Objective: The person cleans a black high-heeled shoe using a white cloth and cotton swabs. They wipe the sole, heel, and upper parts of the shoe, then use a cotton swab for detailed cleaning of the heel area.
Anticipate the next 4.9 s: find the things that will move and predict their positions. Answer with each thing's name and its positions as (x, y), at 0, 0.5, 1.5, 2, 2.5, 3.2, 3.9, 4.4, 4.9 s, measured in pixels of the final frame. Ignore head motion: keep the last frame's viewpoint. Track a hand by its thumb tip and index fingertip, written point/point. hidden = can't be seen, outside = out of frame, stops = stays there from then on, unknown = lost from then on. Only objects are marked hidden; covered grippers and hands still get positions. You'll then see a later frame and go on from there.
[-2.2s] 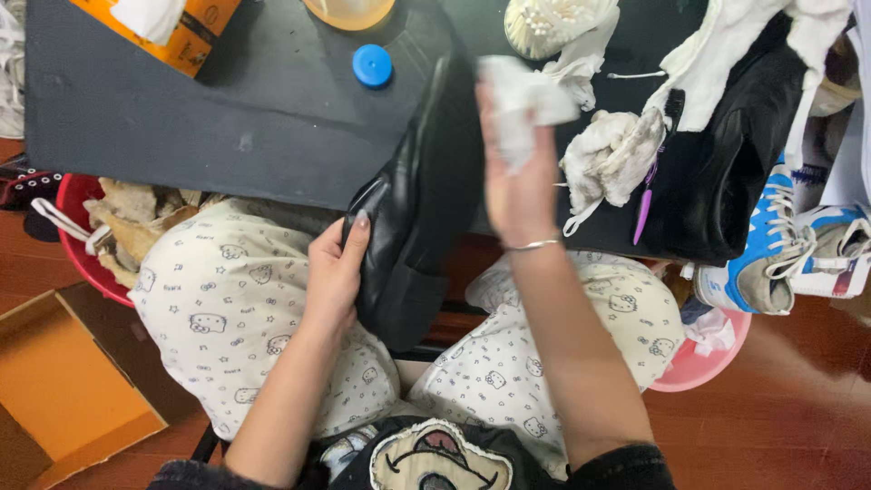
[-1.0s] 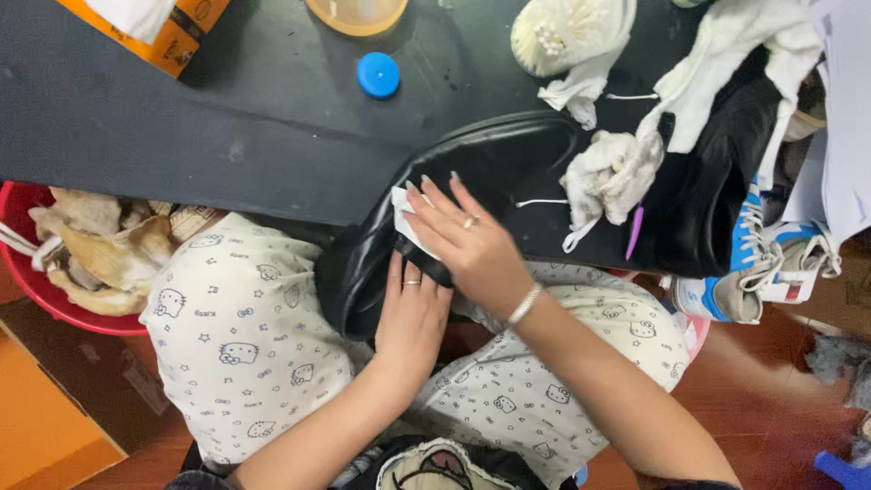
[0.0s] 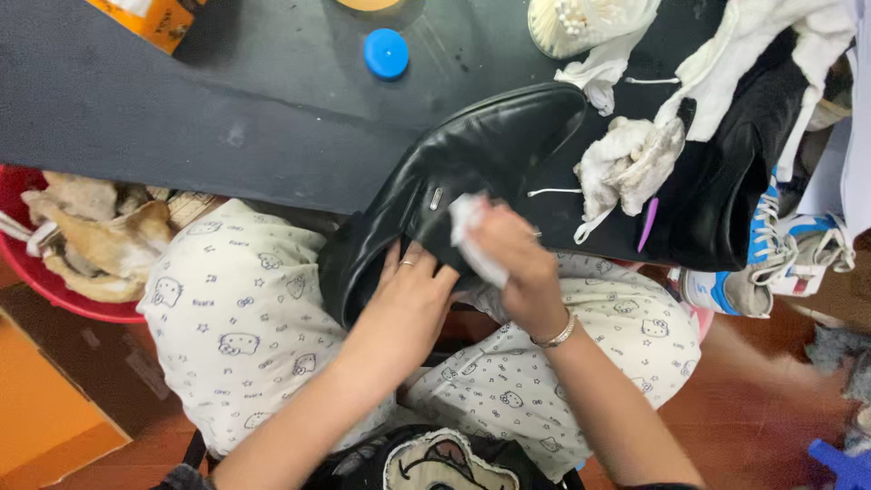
black leather shoe: (438, 197) (467, 179) (448, 307) (433, 258) (409, 323) (499, 301) (479, 335) (470, 330) (471, 326)
white wiping tissue: (474, 238) (534, 204) (600, 284) (455, 403) (544, 328) (626, 331) (705, 334) (537, 394) (528, 361)
left hand: (451, 294)/(456, 260) (413, 199)/(438, 133) (432, 281)/(466, 260) (420, 260)/(440, 255) (418, 301)/(424, 332) (524, 305)/(535, 256) (439, 337)/(464, 334) (382, 320)/(486, 317) (356, 287)/(479, 305)
right hand: (491, 252)/(468, 230) (521, 217)/(529, 177) (558, 222)/(533, 205) (472, 396)/(442, 382) (517, 301)/(492, 280) (466, 294)/(465, 263) (608, 308)/(619, 280) (475, 376)/(486, 363) (496, 359)/(499, 337)

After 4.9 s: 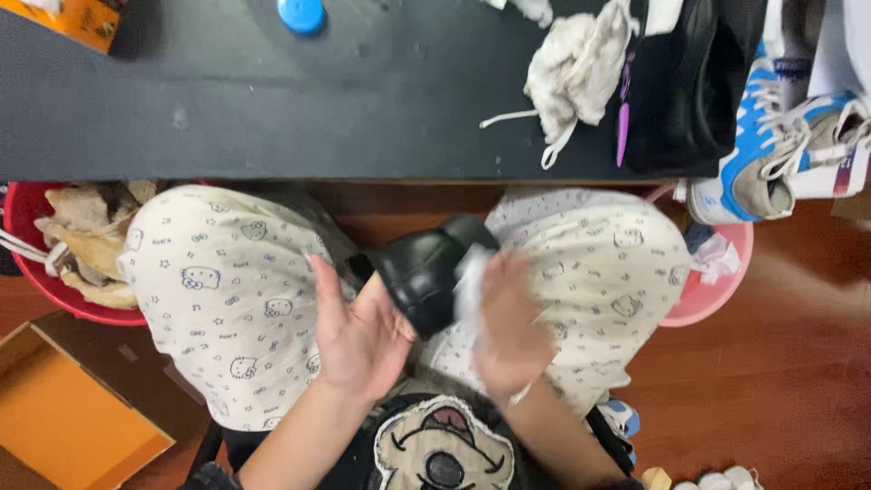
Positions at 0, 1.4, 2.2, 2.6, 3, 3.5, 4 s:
black leather shoe: (425, 272) (440, 149) (416, 85) (416, 85) (415, 82) (396, 81) (365, 53)
white wiping tissue: (471, 289) (652, 174) (655, 21) outside stops
stained crumpled white cloth: (578, 68) (578, 68) (578, 68) (567, 81) (632, 31) outside outside
purple toothbrush: (623, 116) (623, 116) (623, 116) (623, 116) (623, 116) (623, 116) (575, 121)
left hand: (309, 253)/(428, 249) (461, 326)/(463, 316) (387, 158)/(452, 63) (440, 139)/outside (402, 161)/(380, 35) (370, 147)/(366, 62) (329, 118)/(350, 28)
right hand: (479, 312)/(475, 289) (642, 190)/(645, 153) (670, 31)/outside (553, 93)/outside (627, 47)/outside (616, 77)/(648, 39) (585, 120)/(639, 67)

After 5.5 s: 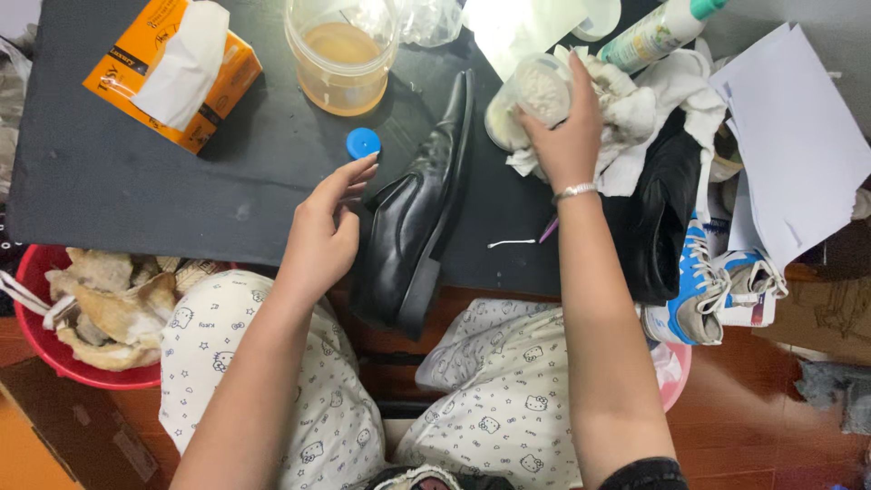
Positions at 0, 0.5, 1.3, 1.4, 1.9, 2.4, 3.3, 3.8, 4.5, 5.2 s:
black leather shoe: (415, 211) (415, 211) (415, 211) (415, 211) (415, 211) (415, 211) (415, 211) (413, 254) (482, 282) outside
clear cotton swab container: (528, 103) (513, 202) (457, 198) (454, 199) (418, 202) (294, 180) (255, 186) stops
white cotton swab: hidden hidden hidden hidden (479, 226) (447, 156) (362, 35) (405, 76) (746, 279) outside
left hand: (344, 213)/(372, 153) (509, 299)/(471, 163) (471, 257)/(470, 178) (469, 257)/(470, 178) (455, 261)/(398, 164) (317, 234)/(251, 145) (336, 293)/(301, 253) (392, 332)/(369, 305) (486, 305)/(500, 255) (490, 487)/(501, 415)
right hand: (518, 113)/(574, 46) (542, 206)/(596, 153) (483, 237)/(485, 213) (481, 237)/(483, 218) (521, 220)/(523, 218) (493, 159)/(494, 151) (380, 13)/(385, 12) (429, 89)/(437, 79) (755, 349)/(750, 349) outside

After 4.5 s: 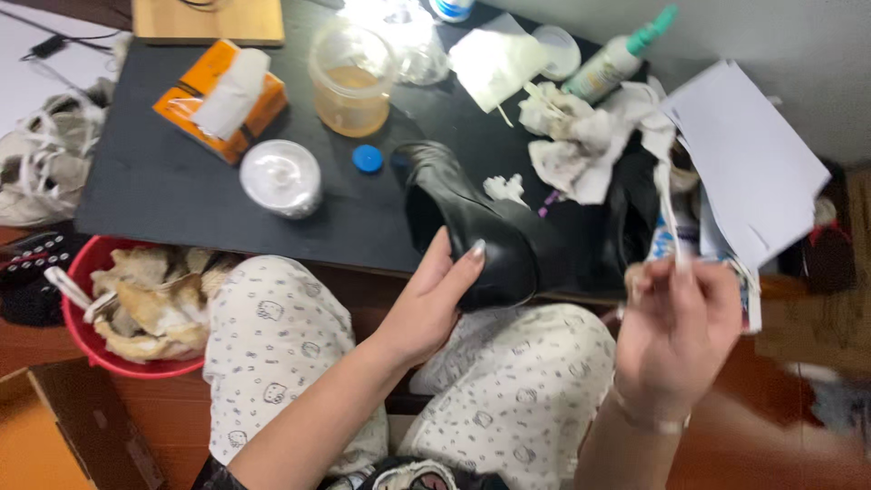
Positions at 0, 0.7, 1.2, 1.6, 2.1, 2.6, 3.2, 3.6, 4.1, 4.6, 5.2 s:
black leather shoe: (470, 229) (506, 405) (503, 372) (499, 356) (500, 353) (502, 354) (511, 352) (514, 353) (515, 351) (519, 350) (523, 339)
white cotton swab: (671, 225) (568, 457) (523, 441) (505, 429) (509, 427) (516, 447) (491, 437) (499, 437) (511, 412) stops
left hand: (475, 256)/(486, 223) (482, 406)/(492, 361) (468, 396)/(485, 368) (453, 392)/(472, 364) (453, 391)/(468, 359) (444, 385)/(461, 356) (447, 390)/(466, 362) (449, 390)/(465, 362) (447, 390)/(471, 366) (456, 394)/(482, 370) (460, 398)/(476, 373)
right hand: (687, 280)/(683, 280) outside/(608, 485) (535, 487)/(539, 471) (529, 457)/(534, 437) (527, 456)/(525, 435) (538, 474)/(529, 450) (517, 452)/(520, 441) (527, 461)/(524, 441) (528, 446)/(525, 421) (528, 456)/(524, 426) (528, 455)/(526, 426)

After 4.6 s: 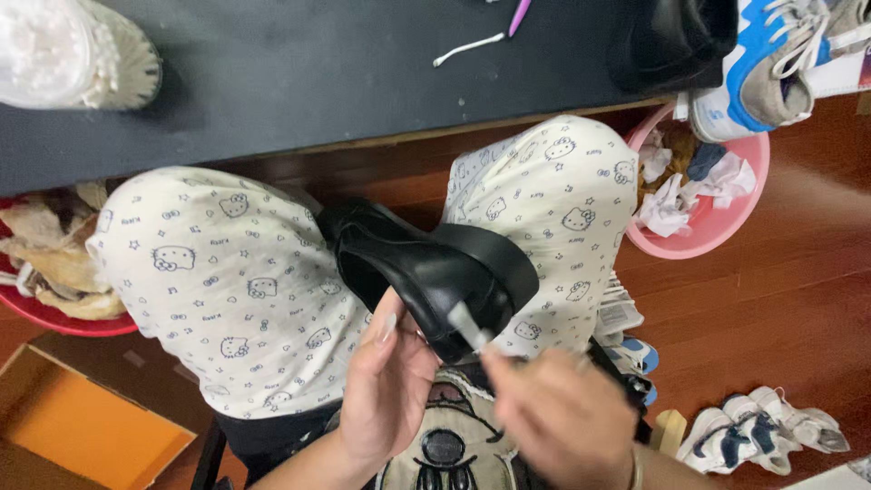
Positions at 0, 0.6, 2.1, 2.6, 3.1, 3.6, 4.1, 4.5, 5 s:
black leather shoe: (433, 276) (421, 265) (422, 263) (434, 271) (442, 284) (410, 280) (397, 278) stops
white cotton swab: (471, 331) (475, 328) (464, 335) (463, 335) (471, 336) (451, 329) (465, 321) (467, 316) (454, 316)
left hand: (387, 325)/(437, 272) (393, 330)/(434, 272) (399, 346)/(439, 281) (372, 350)/(432, 271) (332, 319)/(420, 264) (287, 307)/(378, 257) (268, 311)/(367, 260) (270, 317)/(369, 260) (270, 318)/(369, 259)
right hand: (506, 371)/(490, 346) (509, 365)/(497, 339) (508, 366)/(495, 335) (505, 363)/(512, 363) (501, 364)/(498, 358) (477, 352)/(472, 334) (486, 345)/(479, 318) (489, 340)/(481, 313) (490, 344)/(471, 319)

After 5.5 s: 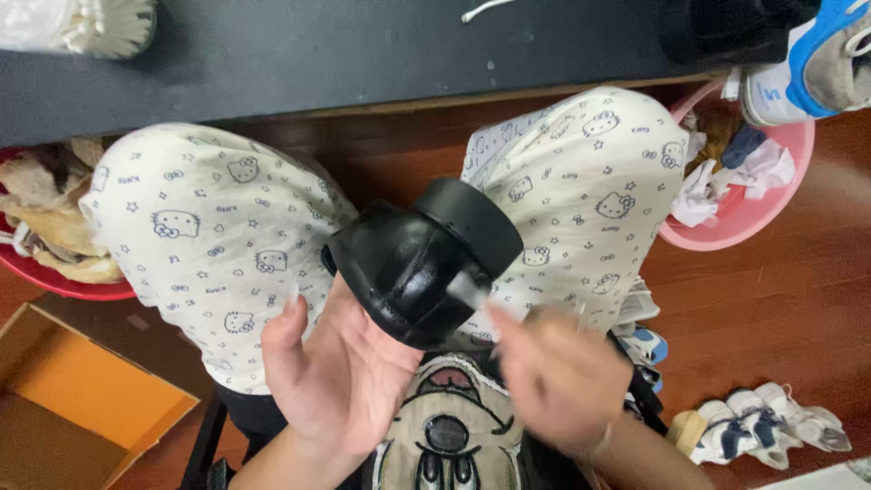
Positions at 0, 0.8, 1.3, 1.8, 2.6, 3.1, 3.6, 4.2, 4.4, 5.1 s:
black leather shoe: (421, 261) (408, 258) (397, 248) (396, 250) (399, 250) (405, 254) (434, 271) (433, 260) (432, 255) (425, 246)
white cotton swab: (474, 297) (428, 328) (434, 316) (475, 270) (465, 292) (494, 361) (507, 309) (510, 326) (519, 328) (482, 336)
left hand: (294, 294)/(394, 239) (260, 294)/(376, 229) (240, 284)/(361, 219) (251, 295)/(367, 223) (260, 298)/(370, 226) (273, 291)/(375, 233) (337, 310)/(429, 250) (402, 344)/(450, 255) (395, 344)/(444, 251) (404, 356)/(442, 253)
right hand: (522, 322)/(502, 292) (488, 333)/(475, 317) (476, 339)/(461, 319) (475, 323)/(471, 309) (475, 348)/(464, 325) (524, 361)/(499, 349) (532, 345)/(518, 318) (528, 371)/(515, 343) (532, 376)/(523, 349) (540, 353)/(516, 330)

